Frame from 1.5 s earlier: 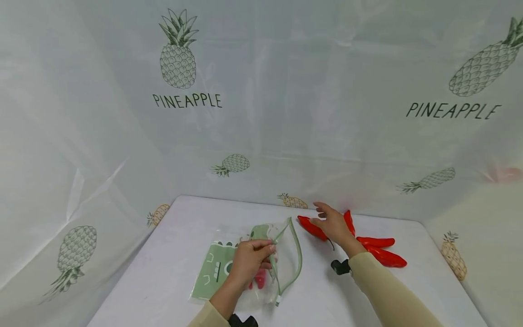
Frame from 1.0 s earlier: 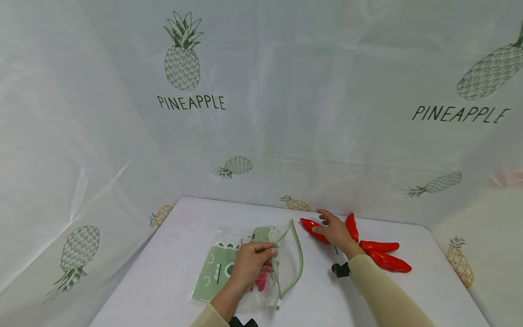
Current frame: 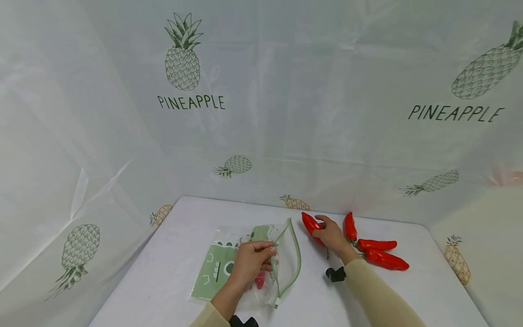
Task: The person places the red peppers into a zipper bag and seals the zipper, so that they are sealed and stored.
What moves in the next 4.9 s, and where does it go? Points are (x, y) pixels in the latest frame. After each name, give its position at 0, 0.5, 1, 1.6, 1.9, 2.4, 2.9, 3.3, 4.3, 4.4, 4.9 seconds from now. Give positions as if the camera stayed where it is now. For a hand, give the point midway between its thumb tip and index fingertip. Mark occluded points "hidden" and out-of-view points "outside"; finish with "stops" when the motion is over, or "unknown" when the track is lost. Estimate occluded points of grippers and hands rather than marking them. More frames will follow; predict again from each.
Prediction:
red chili pepper: (314, 229) (313, 228) (312, 232) (307, 237) (309, 238) (313, 242) (305, 243) (295, 246) (285, 257) stops
right hand: (317, 228) (316, 226) (317, 228) (312, 231) (314, 231) (318, 236) (310, 237) (299, 238) (283, 249) stops

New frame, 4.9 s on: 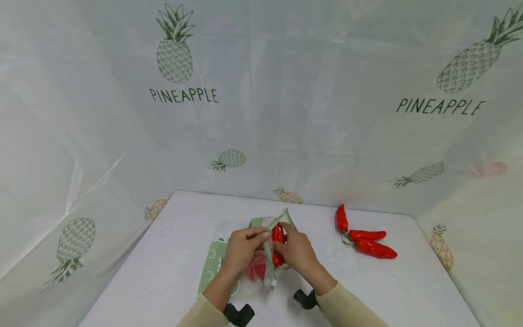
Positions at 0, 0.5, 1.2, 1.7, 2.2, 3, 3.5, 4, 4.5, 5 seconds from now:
red chili pepper: (278, 246) (273, 258) (270, 264) stops
red chili pepper: (376, 249) (376, 249) (376, 249) (376, 249) (376, 249) (376, 249) (376, 249) (374, 249) (365, 255) (349, 251)
right hand: (277, 237) (276, 236) (285, 235) (299, 232) (323, 231) (367, 234) (373, 241) (372, 247) (361, 253) (348, 244)

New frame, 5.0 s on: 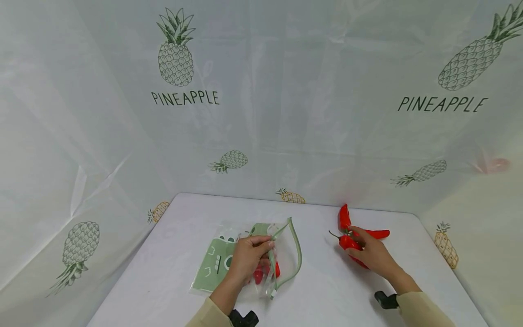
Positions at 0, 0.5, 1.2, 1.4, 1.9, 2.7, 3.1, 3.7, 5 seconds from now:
clear zipper bag with green print: (246, 259) (246, 259) (245, 258) (245, 258) (246, 258) (245, 257) (246, 256) (249, 256) (257, 252)
red chili pepper: (353, 251) (343, 242) (332, 241) (330, 241) (326, 241) (315, 248) (305, 256) (289, 263) (283, 248)
left hand: (275, 244) (275, 243) (275, 243) (275, 243) (276, 242) (276, 239) (276, 239) (282, 241) (279, 230)
right hand: (352, 243) (348, 230) (338, 231) (336, 231) (331, 233) (318, 236) (305, 242) (286, 248) (281, 237)

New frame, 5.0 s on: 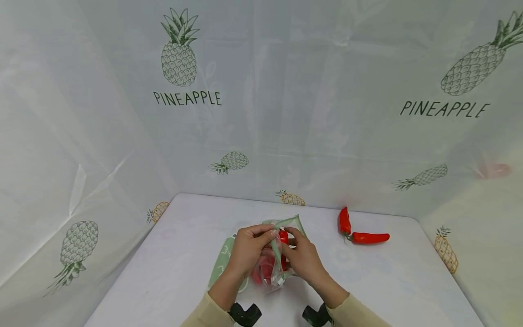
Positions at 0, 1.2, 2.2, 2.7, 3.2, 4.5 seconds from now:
red chili pepper: (283, 251) (280, 270) stops
left hand: (279, 233) (284, 244) (286, 247) (285, 249) stops
right hand: (281, 240) (293, 238) (330, 222) (347, 223) (366, 229) (370, 244)

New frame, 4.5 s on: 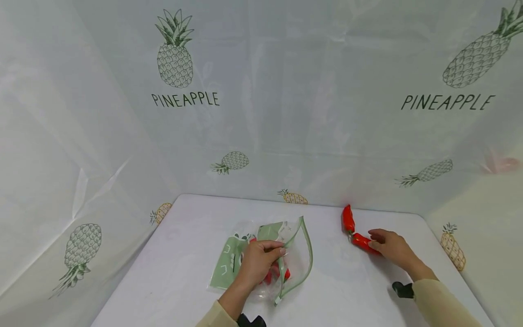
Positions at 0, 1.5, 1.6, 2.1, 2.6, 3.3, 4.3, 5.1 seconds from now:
red chili pepper: (369, 245) (345, 248) (345, 247) (339, 247) (335, 248) (331, 249) (325, 254) (314, 264)
right hand: (373, 242) (347, 240) (347, 239) (341, 238) (337, 238) (332, 238) (325, 242) (312, 251)

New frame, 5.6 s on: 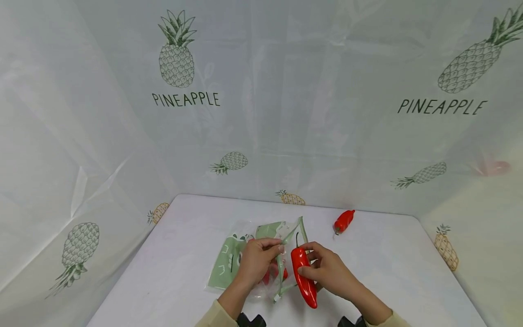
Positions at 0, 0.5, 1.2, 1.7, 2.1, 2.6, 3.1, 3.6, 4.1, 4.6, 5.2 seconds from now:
red chili pepper: (304, 277) (300, 274) (294, 261) (285, 256) (279, 266) stops
right hand: (300, 264) (295, 263) (294, 248) (288, 247) (286, 259) (295, 251) (312, 239) (323, 234) (331, 229) (346, 218) (347, 216)

